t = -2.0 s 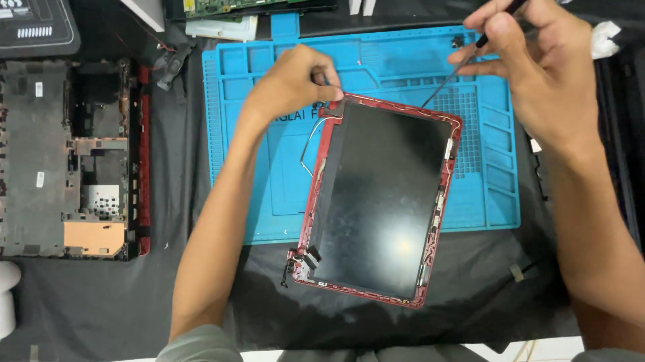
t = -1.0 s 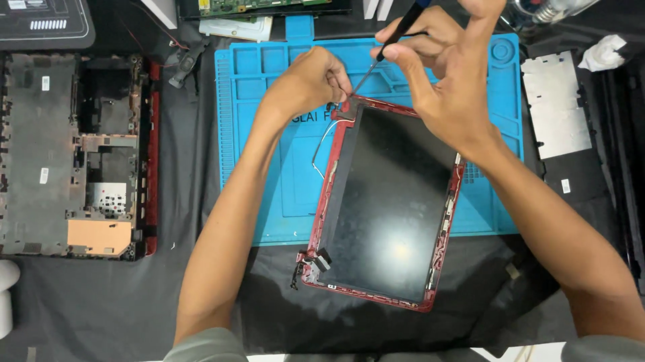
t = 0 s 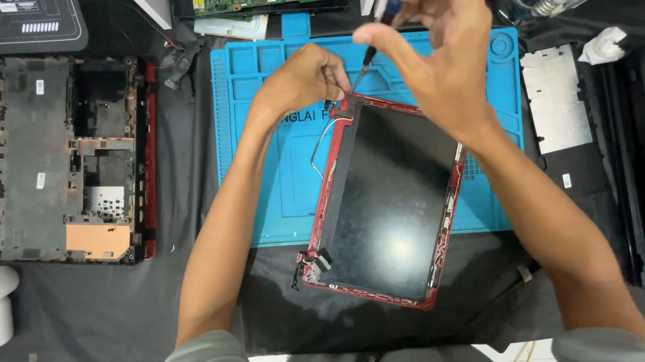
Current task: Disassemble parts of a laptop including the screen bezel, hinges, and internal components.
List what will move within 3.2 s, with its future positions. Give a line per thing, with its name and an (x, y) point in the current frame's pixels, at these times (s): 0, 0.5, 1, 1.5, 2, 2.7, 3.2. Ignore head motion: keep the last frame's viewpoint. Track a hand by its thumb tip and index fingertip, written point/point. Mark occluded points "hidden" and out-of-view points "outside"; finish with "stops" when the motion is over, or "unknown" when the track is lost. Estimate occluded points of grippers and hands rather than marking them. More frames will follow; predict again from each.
screwdriver with black and blue handle: (372, 48) (369, 45) (379, 47) (388, 39) (392, 36) outside outside
left hand: (338, 95)/(344, 89) (341, 84)/(346, 87) (346, 84)/(347, 89) (349, 83)/(348, 89) (346, 85)/(347, 90) (353, 80)/(363, 74) (415, 117)/(420, 85)
right hand: (368, 39)/(402, 4) (379, 21)/outside (375, 40)/(398, 1) (375, 57)/(399, 9) (385, 44)/outside outside outside

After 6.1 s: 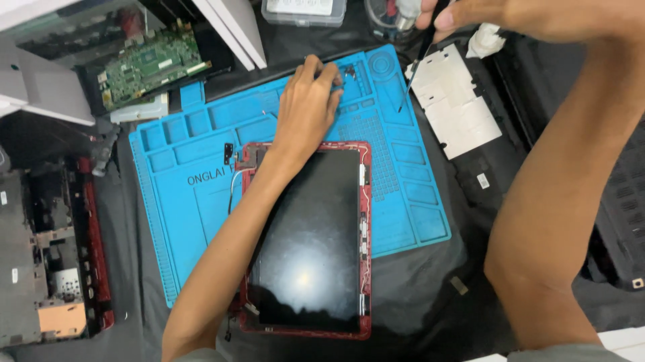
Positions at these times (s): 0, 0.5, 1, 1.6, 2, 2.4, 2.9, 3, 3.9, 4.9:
screwdriver with black and blue handle: (424, 45) (425, 44) (428, 42) (422, 40) (421, 39) (412, 35) (408, 41) (407, 40) (407, 41) (403, 53)
left hand: (336, 94)/(335, 81) (308, 86)/(321, 70) (316, 103)/(347, 65) (309, 108)/(341, 68) (310, 103)/(330, 67) (315, 99)/(335, 72) (314, 104)/(343, 73) (313, 104)/(348, 73) (310, 109)/(340, 76) (283, 76)/(298, 51)
right hand: (460, 16)/(445, 22) (433, 25)/(426, 17) (437, 29)/(431, 17) (433, 21)/(423, 10) (430, 22)/(423, 13) (425, 14)/(419, 7) (419, 19)/(414, 11) (418, 15)/(410, 8) (411, 18)/(408, 9) (413, 24)/(406, 24)

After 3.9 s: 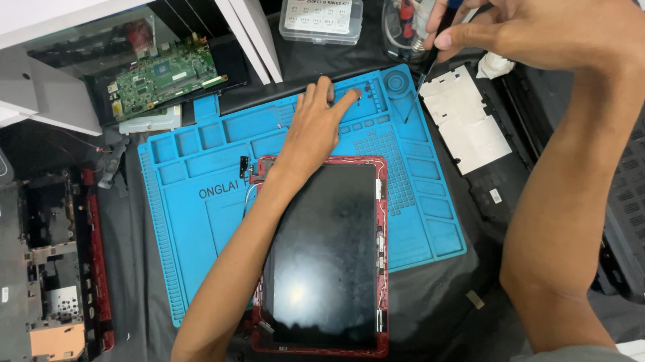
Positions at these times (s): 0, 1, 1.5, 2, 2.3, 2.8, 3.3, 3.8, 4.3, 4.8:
screwdriver with black and blue handle: (430, 58) (421, 70) (448, 116) (325, 142) (341, 141) (451, 188) (387, 137) (298, 176) (312, 195) (297, 192)
laptop screen in red lid: (321, 253) (321, 253) (321, 253) (327, 257) (328, 258) (347, 225) (348, 236) (325, 239) (328, 237) (344, 235)
left hand: (326, 122)/(357, 90) (305, 88)/(322, 65) (233, 249)/(218, 247) (264, 352)/(245, 342) (234, 334)/(228, 337) (243, 181)/(245, 167) (239, 211)/(257, 166) (223, 220)/(256, 169) (220, 227)/(260, 171) (255, 211)/(268, 169)
right hand: (436, 37)/(432, 29) (432, 43)/(424, 43) (391, 76)/(388, 83) (320, 172)/(325, 151) (324, 171)/(343, 153) (432, 204)/(451, 202) (381, 154)/(384, 137) (325, 160)/(310, 160) (316, 196)/(298, 200) (329, 194)/(287, 198)

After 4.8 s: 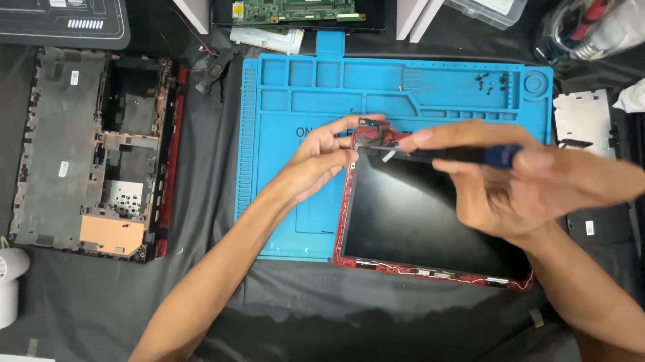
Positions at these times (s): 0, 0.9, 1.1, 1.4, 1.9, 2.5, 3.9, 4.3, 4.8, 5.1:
screwdriver with black and blue handle: (438, 154) (414, 145) (412, 154) (402, 146) (390, 144) (399, 137) (412, 91) (536, 53) (563, 62) (564, 65)
left hand: (357, 160)/(381, 120) (349, 147)/(371, 123) (350, 144)/(369, 123) (348, 143)/(368, 124) (342, 135)/(364, 120) (345, 138)/(364, 116) (349, 142)/(356, 92) (351, 153)/(366, 136) (355, 151)/(358, 149) (355, 150)/(358, 147)
right hand: (475, 165)/(427, 157) (423, 146)/(456, 116) (408, 153)/(452, 130) (401, 150)/(431, 127) (394, 156)/(408, 136) (404, 146)/(451, 113) (421, 101)/(475, 54) (629, 23)/outside outside outside

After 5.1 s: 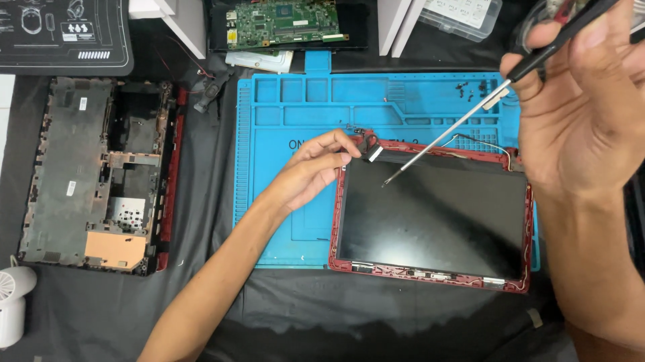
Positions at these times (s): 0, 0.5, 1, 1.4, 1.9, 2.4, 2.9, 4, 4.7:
screwdriver with black and blue handle: (518, 71) (421, 101) (411, 107) (426, 100) (398, 102) (402, 98) (404, 107) (533, 85) outside
laptop screen in red lid: (432, 218) (430, 215) (429, 215) (429, 217) (428, 215) (431, 214) (434, 215) (450, 218) (450, 218)
left hand: (347, 159)/(351, 157) (336, 133)/(355, 131) (347, 153)/(357, 152) (348, 151)/(351, 156) (342, 142)/(348, 151) (351, 148)/(354, 154) (368, 167)/(367, 160) (373, 138)/(369, 130) (516, 118)/(510, 115)
right hand: (588, 44)/(582, 35) (444, 91)/(522, 39) (428, 101)/(488, 63) (437, 92)/(495, 61) (410, 98)/(455, 65) (395, 105)/(448, 69) (389, 113)/(441, 92) (545, 66)/outside outside

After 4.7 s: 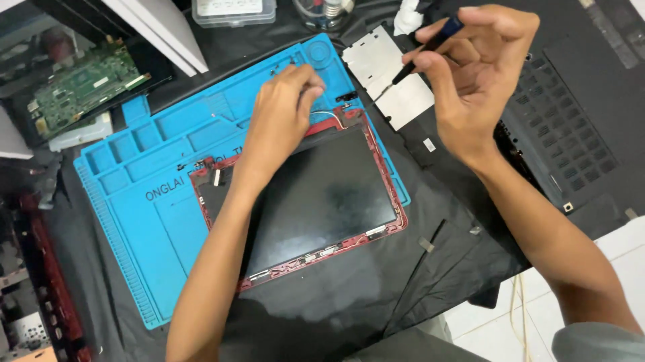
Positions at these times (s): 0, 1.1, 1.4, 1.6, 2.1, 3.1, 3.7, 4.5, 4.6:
screwdriver with black and blue handle: (411, 66) (391, 75) (365, 73) (384, 72) (395, 70) (375, 79) (399, 58) (434, 29) (429, 37)
left hand: (319, 86)/(316, 85) (381, 101)/(393, 81) (382, 92)/(367, 79) (391, 107)/(370, 83) (396, 110)/(379, 90) (385, 124)/(363, 93) (351, 126)/(341, 125) (286, 67)/(280, 65) (253, 75)/(260, 68)
right hand: (423, 47)/(473, 24) (383, 84)/(422, 52) (378, 75)/(384, 51) (375, 101)/(384, 60) (390, 101)/(381, 84) (375, 111)/(357, 96) (413, 62)/(401, 41) (453, 26)/(450, 14) (448, 25)/(447, 11)

